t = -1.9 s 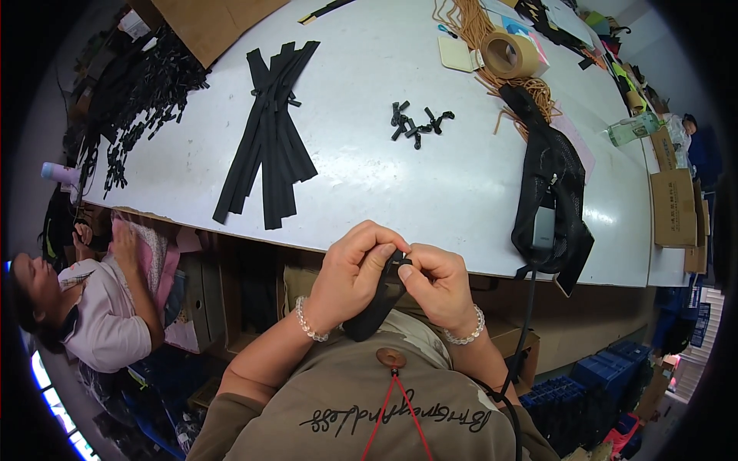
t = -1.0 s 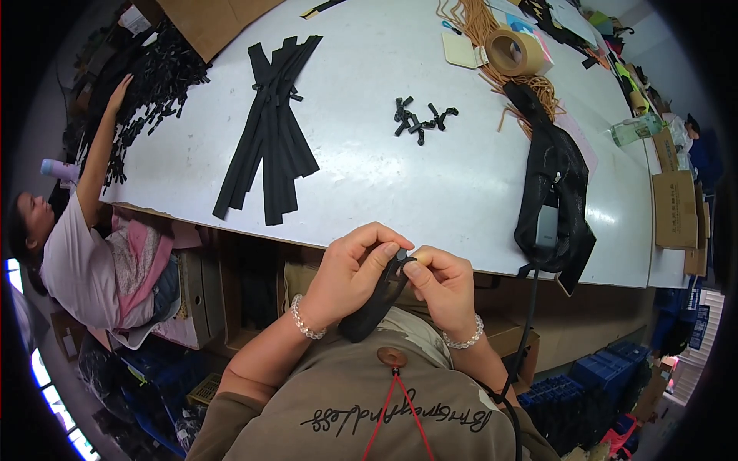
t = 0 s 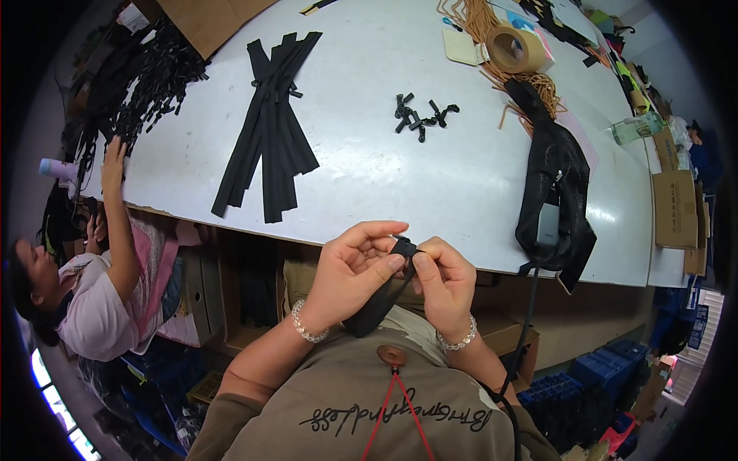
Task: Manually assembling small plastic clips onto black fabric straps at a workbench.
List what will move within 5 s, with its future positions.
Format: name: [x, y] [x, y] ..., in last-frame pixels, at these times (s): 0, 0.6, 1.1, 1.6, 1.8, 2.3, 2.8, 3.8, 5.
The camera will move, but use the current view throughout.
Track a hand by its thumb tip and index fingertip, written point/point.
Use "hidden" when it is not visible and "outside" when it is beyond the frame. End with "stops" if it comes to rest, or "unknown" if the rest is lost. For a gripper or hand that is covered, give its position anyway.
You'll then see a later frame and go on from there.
black fabric zipper strap: [376, 305] [366, 321] [363, 314] [367, 314] [369, 314] [367, 316] [373, 326] [375, 329] [374, 340]
small black zipper slider clip: [411, 249] [396, 271] [390, 262] [388, 261] [390, 263] [388, 263] [398, 272] hidden [398, 280]
left hand: [400, 258]/[408, 236] [388, 279]/[390, 265] [381, 267]/[384, 264] [382, 265]/[384, 265] [382, 264]/[385, 264] [380, 265]/[383, 264] [385, 289]/[382, 282] [388, 291]/[384, 278] [391, 301]/[388, 295]
right hand: [419, 258]/[414, 269] [404, 282]/[402, 285] [398, 268]/[395, 268] [396, 264]/[394, 265] [398, 265]/[396, 266] [399, 269]/[397, 269] [403, 288]/[405, 284] [401, 289]/[401, 283] [402, 296]/[406, 287]

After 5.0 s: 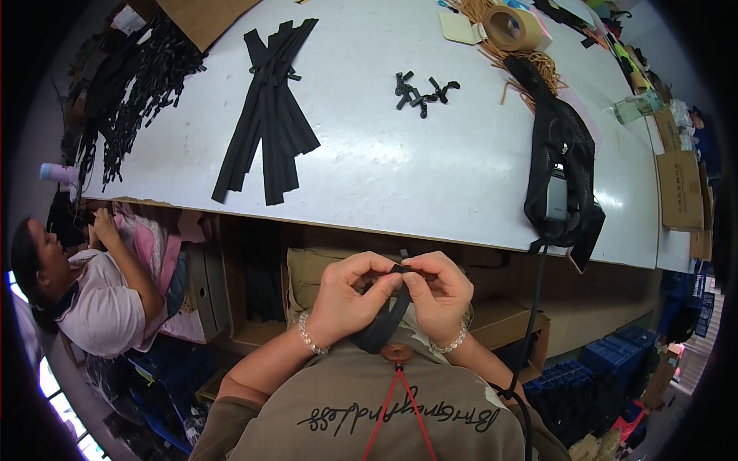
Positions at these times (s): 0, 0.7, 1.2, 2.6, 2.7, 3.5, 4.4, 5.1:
black fabric zipper strap: [382, 323] [381, 322] [380, 293] [373, 240] [372, 240] [385, 246] [386, 247] [389, 252]
left hand: [397, 280]/[394, 274] [395, 280]/[393, 272] [395, 245]/[394, 243] [389, 279]/[389, 273] [391, 275]/[390, 270] [385, 251]/[385, 250] [386, 248]/[386, 252] [383, 267]/[383, 263]
right hand: [409, 274]/[412, 264] [407, 274]/[406, 262] [412, 249]/[405, 248] [405, 282]/[403, 277] [406, 276]/[404, 271] [399, 252]/[396, 250] [402, 245]/[402, 245] [401, 267]/[402, 259]

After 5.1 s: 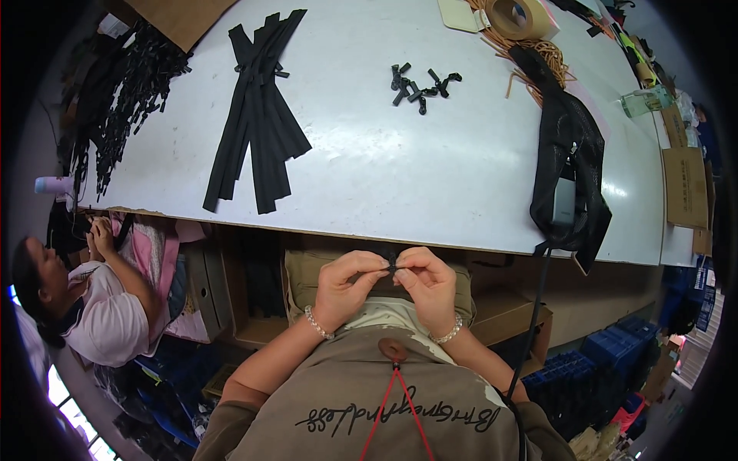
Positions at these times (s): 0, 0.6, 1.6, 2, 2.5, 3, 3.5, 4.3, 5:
black fabric zipper strap: [389, 258] [389, 256] [384, 266] [384, 267] [389, 274] [389, 267] [390, 257] [386, 262] [393, 275]
left hand: [382, 272]/[382, 270] [387, 261]/[387, 258] [384, 251]/[388, 252] [378, 271]/[376, 263] [383, 278]/[383, 273] [385, 278]/[381, 264] [387, 261]/[386, 258] [386, 249]/[389, 250] [388, 280]/[385, 271]
right hand: [401, 273]/[402, 265] [404, 259]/[401, 257] [404, 250]/[404, 250] [399, 270]/[398, 262] [403, 280]/[403, 270] [401, 275]/[401, 267] [403, 261]/[401, 256] [404, 248]/[402, 251] [407, 276]/[408, 268]

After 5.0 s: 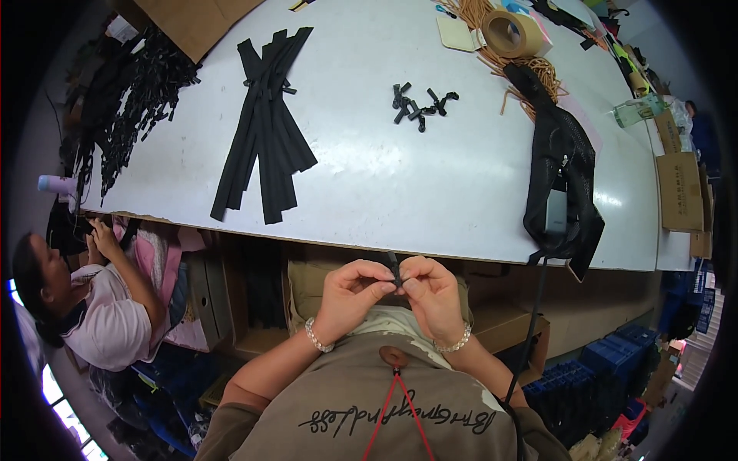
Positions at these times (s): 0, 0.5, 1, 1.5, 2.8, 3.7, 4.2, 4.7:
black fabric zipper strap: [394, 282] [397, 276] [399, 246] [401, 242] [402, 264] [397, 274] stops
small black zipper slider clip: [394, 267] [399, 264] [400, 249] [401, 232] [399, 240] [404, 246] stops
left hand: [389, 288]/[386, 279] [392, 284]/[390, 270] [399, 261]/[396, 252] [402, 255]/[397, 250] [399, 275]/[399, 266] [401, 281]/[398, 275] [397, 282]/[398, 276] [391, 278]/[395, 271]
right hand: [407, 284]/[409, 276] [410, 278]/[410, 270] [413, 254]/[410, 240] [414, 245]/[409, 237] [414, 267]/[408, 254] [412, 277]/[416, 264] [409, 283]/[412, 267] [408, 278]/[407, 265]

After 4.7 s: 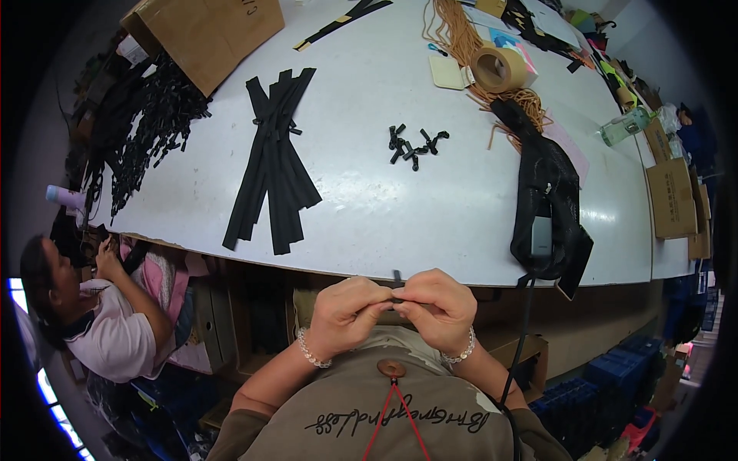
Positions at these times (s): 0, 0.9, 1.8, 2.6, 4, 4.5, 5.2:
black fabric zipper strap: [394, 300] [396, 292] [391, 332] [386, 311] [381, 311] [384, 311] [394, 313]
small black zipper slider clip: [397, 277] hidden hidden [391, 288] [391, 287] [391, 288] [398, 301]
left hand: [388, 303]/[390, 297] [395, 299]/[399, 284] [396, 312]/[399, 299] [384, 289]/[385, 287] [383, 288]/[387, 287] [383, 287]/[388, 288] [386, 318]/[388, 316]
right hand: [402, 303]/[400, 292] [408, 295]/[413, 287] [406, 311]/[408, 314] [399, 294]/[398, 292] [400, 290]/[398, 289] [400, 285]/[398, 290] [404, 322]/[410, 316]

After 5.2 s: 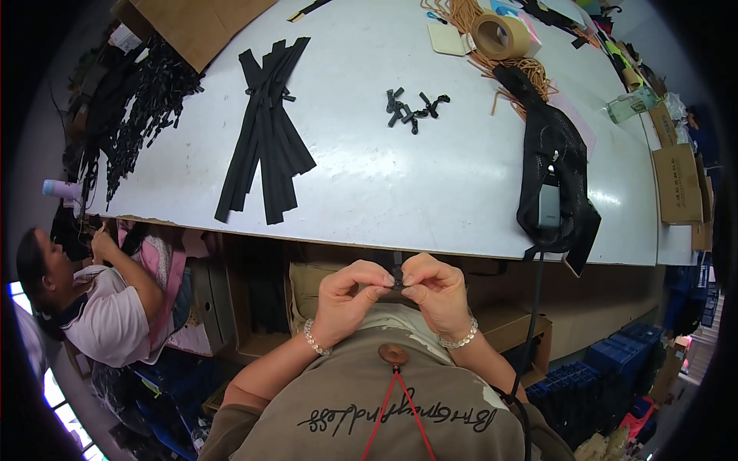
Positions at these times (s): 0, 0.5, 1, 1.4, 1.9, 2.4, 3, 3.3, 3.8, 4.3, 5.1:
black fabric zipper strap: [393, 284] [391, 279] [388, 269] [386, 265] [392, 262] [391, 258] [393, 265] [390, 271] [392, 276] [391, 282] [388, 295]
small black zipper slider clip: [398, 270] [394, 268] [389, 251] [387, 247] [408, 245] [402, 251] [395, 259] [393, 255] [396, 256] [400, 257] [392, 272]
left hand: [385, 289]/[387, 287] [386, 287]/[385, 277] [388, 277]/[385, 272] [384, 269]/[382, 266] [389, 267]/[391, 249] [387, 262]/[390, 250] [388, 272]/[389, 266] [386, 275]/[386, 267] [387, 279]/[386, 274] [386, 285]/[386, 278] [381, 296]/[387, 292]
right hand: [404, 293]/[410, 286] [403, 289]/[410, 280] [395, 283]/[399, 271] [396, 275]/[397, 270] [400, 269]/[403, 264] [396, 272]/[402, 275] [396, 273]/[402, 271] [392, 276]/[401, 266] [395, 281]/[398, 267] [394, 285]/[400, 271] [395, 297]/[393, 284]

